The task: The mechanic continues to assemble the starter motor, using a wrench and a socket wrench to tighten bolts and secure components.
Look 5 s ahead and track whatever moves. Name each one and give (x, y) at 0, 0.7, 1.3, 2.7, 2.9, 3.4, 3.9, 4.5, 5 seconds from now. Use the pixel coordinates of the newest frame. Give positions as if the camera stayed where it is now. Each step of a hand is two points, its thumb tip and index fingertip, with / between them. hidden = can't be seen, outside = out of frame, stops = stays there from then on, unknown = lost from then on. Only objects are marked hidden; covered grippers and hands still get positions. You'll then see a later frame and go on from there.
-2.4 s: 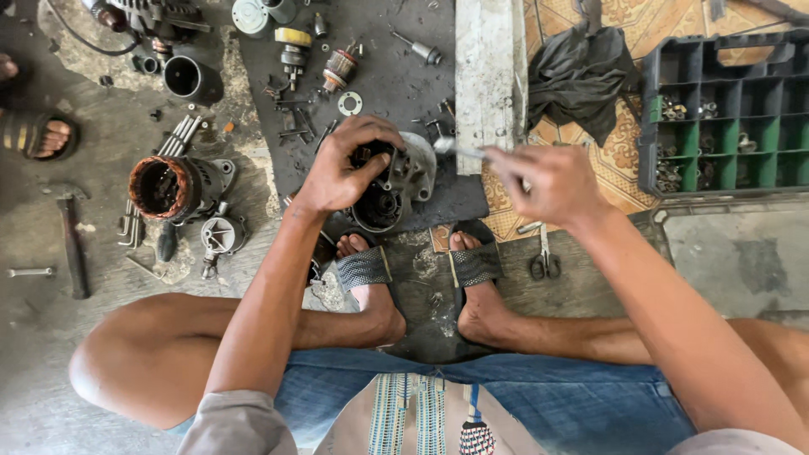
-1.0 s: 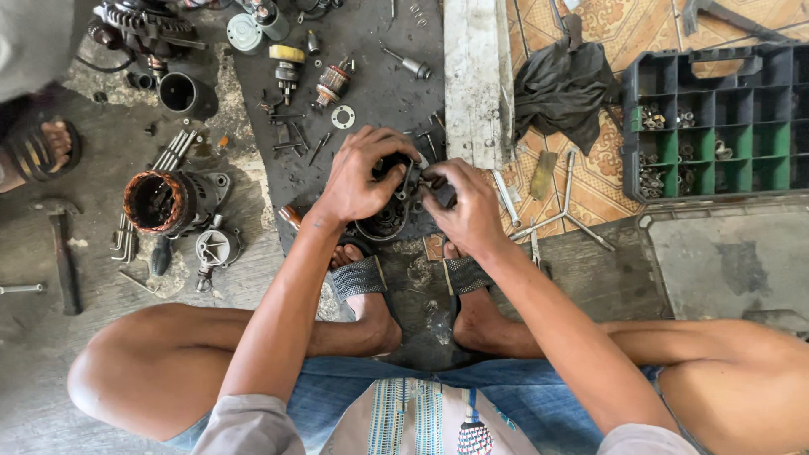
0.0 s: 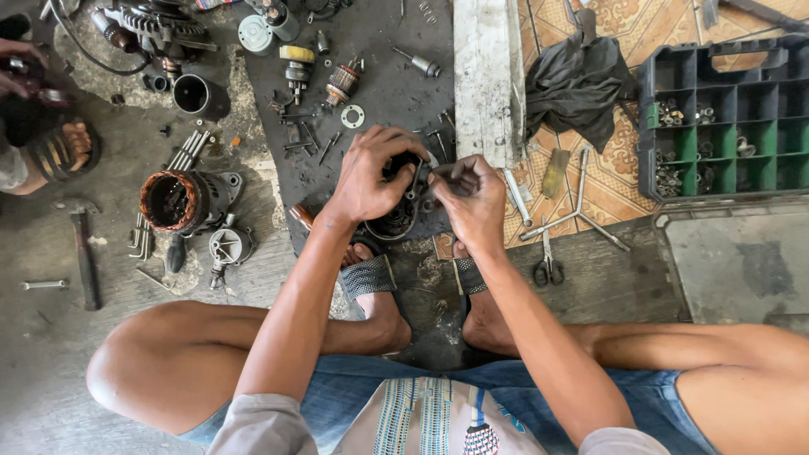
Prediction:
silver open-end wrench: (517, 196) (517, 196) (517, 196) (515, 194) (508, 193) (545, 193) (491, 202) (477, 197) (471, 197)
left hand: (413, 174)/(424, 162) (414, 174)/(426, 163) (415, 175)/(426, 165) (420, 177)/(432, 168) (421, 178)/(435, 172) (434, 198)/(438, 176) (433, 201)/(432, 173) stops
right hand: (430, 181)/(447, 181) (433, 178)/(447, 175) (433, 186)/(446, 178) (500, 195)/(516, 181) (502, 198)/(513, 197) (547, 205)/(539, 221) (489, 208)/(482, 194) (476, 209)/(466, 197) (469, 199)/(454, 190)

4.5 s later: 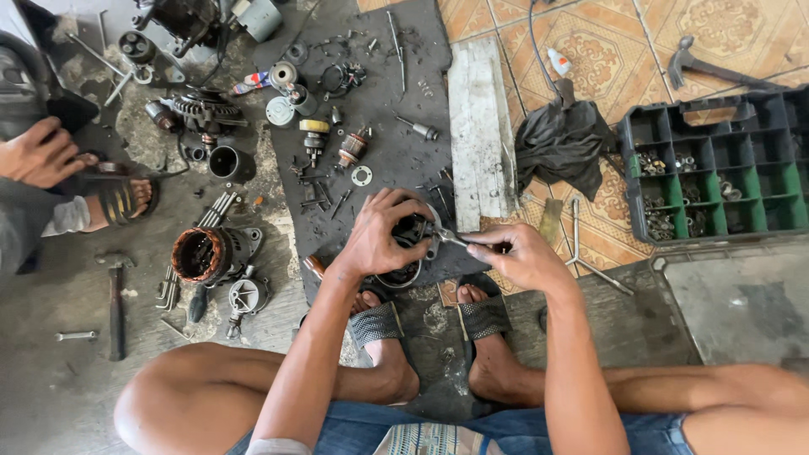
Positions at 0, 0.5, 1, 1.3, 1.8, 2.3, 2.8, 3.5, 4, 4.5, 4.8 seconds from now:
right hand: (471, 253)/(463, 243) (466, 245)/(452, 238) (465, 246)/(451, 238) (465, 247)/(452, 239) (458, 250)/(449, 240) (470, 247)/(459, 241) (466, 247)/(455, 238) (470, 244)/(464, 235) (434, 236)/(440, 242) (428, 233)/(433, 236) (432, 234)/(437, 244)

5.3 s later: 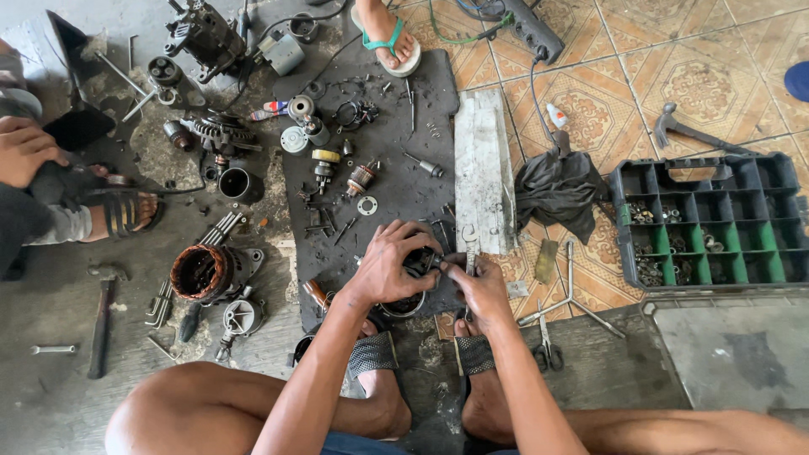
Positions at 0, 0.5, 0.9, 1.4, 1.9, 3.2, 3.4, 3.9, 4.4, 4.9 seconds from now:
right hand: (437, 266)/(442, 269) (441, 260)/(448, 271) (435, 265)/(437, 269) (474, 277)/(481, 304) (467, 281)/(477, 307) (466, 288)/(461, 281) (467, 274)/(460, 274) (458, 258)/(476, 280) (460, 275)/(455, 266) (471, 254)/(477, 284)

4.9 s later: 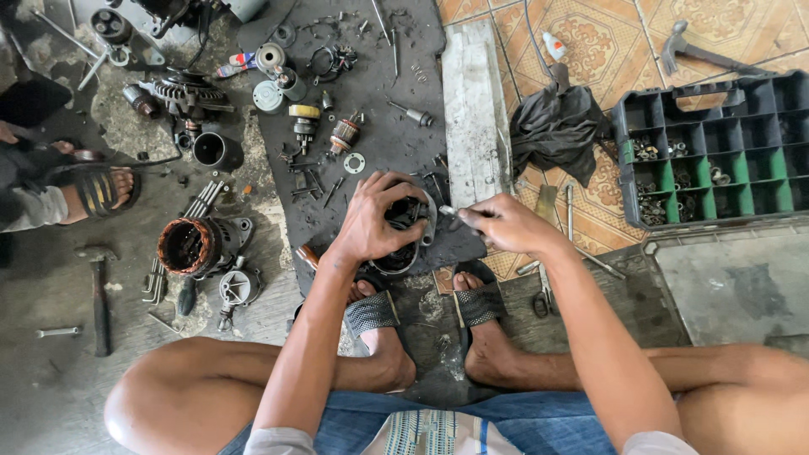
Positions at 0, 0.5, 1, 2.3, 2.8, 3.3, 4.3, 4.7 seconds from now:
silver open-end wrench: (480, 220) (469, 226) (463, 222) (468, 230) (465, 225) (463, 217) (473, 226) (477, 230)
right hand: (464, 207)/(471, 238) (451, 213)/(470, 233) (450, 217)/(469, 239) (446, 216)/(458, 234) (443, 216)/(460, 234) (448, 217)/(455, 234) (455, 231)/(456, 239) (473, 251)/(462, 247)

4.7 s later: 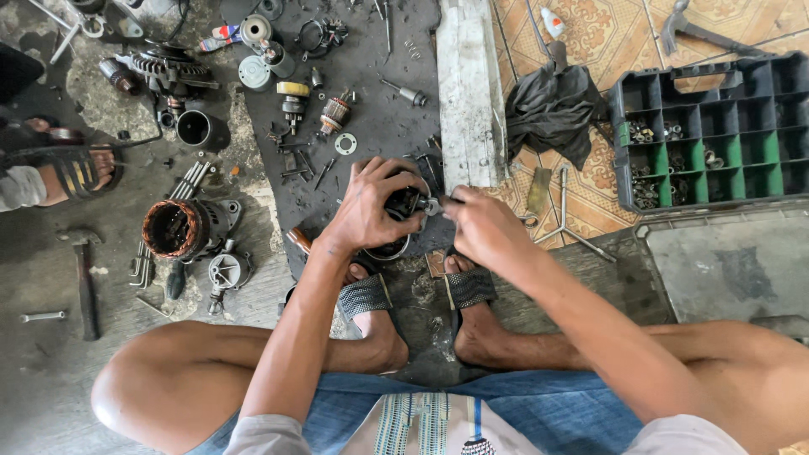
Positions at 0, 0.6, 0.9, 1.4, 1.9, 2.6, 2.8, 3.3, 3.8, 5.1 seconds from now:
silver open-end wrench: (470, 212) (473, 209) (475, 211) (474, 215) (478, 211) (482, 210) (483, 214) (465, 212) (456, 224) (487, 214)
left hand: (421, 221)/(422, 194) (413, 208)/(424, 195) (415, 205)/(427, 195) (417, 204)/(428, 198) (414, 200)/(425, 192) (415, 200)/(424, 195) (416, 200)/(425, 194) (428, 220)/(424, 196) (410, 207)/(425, 195) (425, 212)/(428, 195)
right hand: (466, 234)/(455, 230) (444, 211)/(444, 219) (453, 216)/(450, 224) (450, 213)/(439, 212) (456, 222)/(451, 226) (454, 221)/(452, 224) (456, 217)/(459, 233) (438, 205)/(439, 199) (430, 212)/(432, 206) (472, 215)/(487, 209)

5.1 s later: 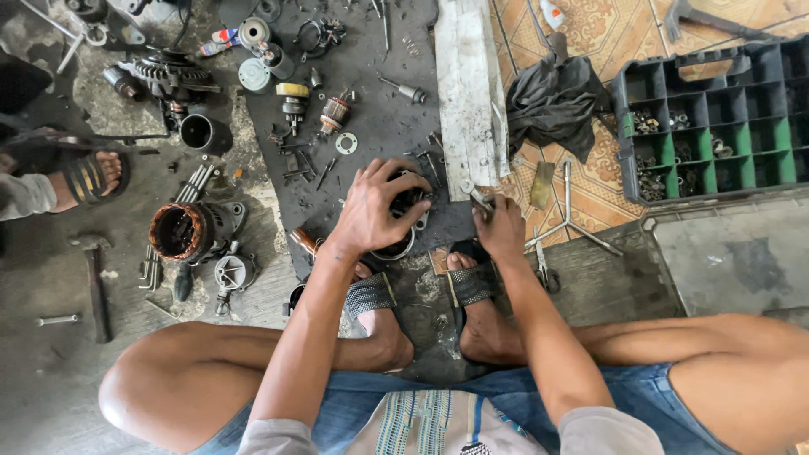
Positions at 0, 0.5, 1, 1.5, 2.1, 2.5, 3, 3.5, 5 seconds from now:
silver open-end wrench: (490, 209) (504, 207) (495, 209) (499, 215) (507, 218) (471, 223) (474, 202) (467, 195) (463, 196)
left hand: (426, 207)/(429, 190) (425, 225)/(425, 178) (422, 224)/(429, 187) (428, 217)/(425, 187) (433, 213)/(425, 187) (431, 215)/(423, 186) (433, 213)/(426, 186) (431, 209)/(424, 183) (408, 201)/(430, 192)
right hand: (476, 210)/(491, 203) (491, 201)/(505, 193) (424, 213)/(430, 200) (485, 218)/(499, 211) (496, 221)/(503, 220) (480, 245)/(465, 224) (485, 191)/(472, 197) (467, 195)/(467, 204) (456, 193)/(448, 197)

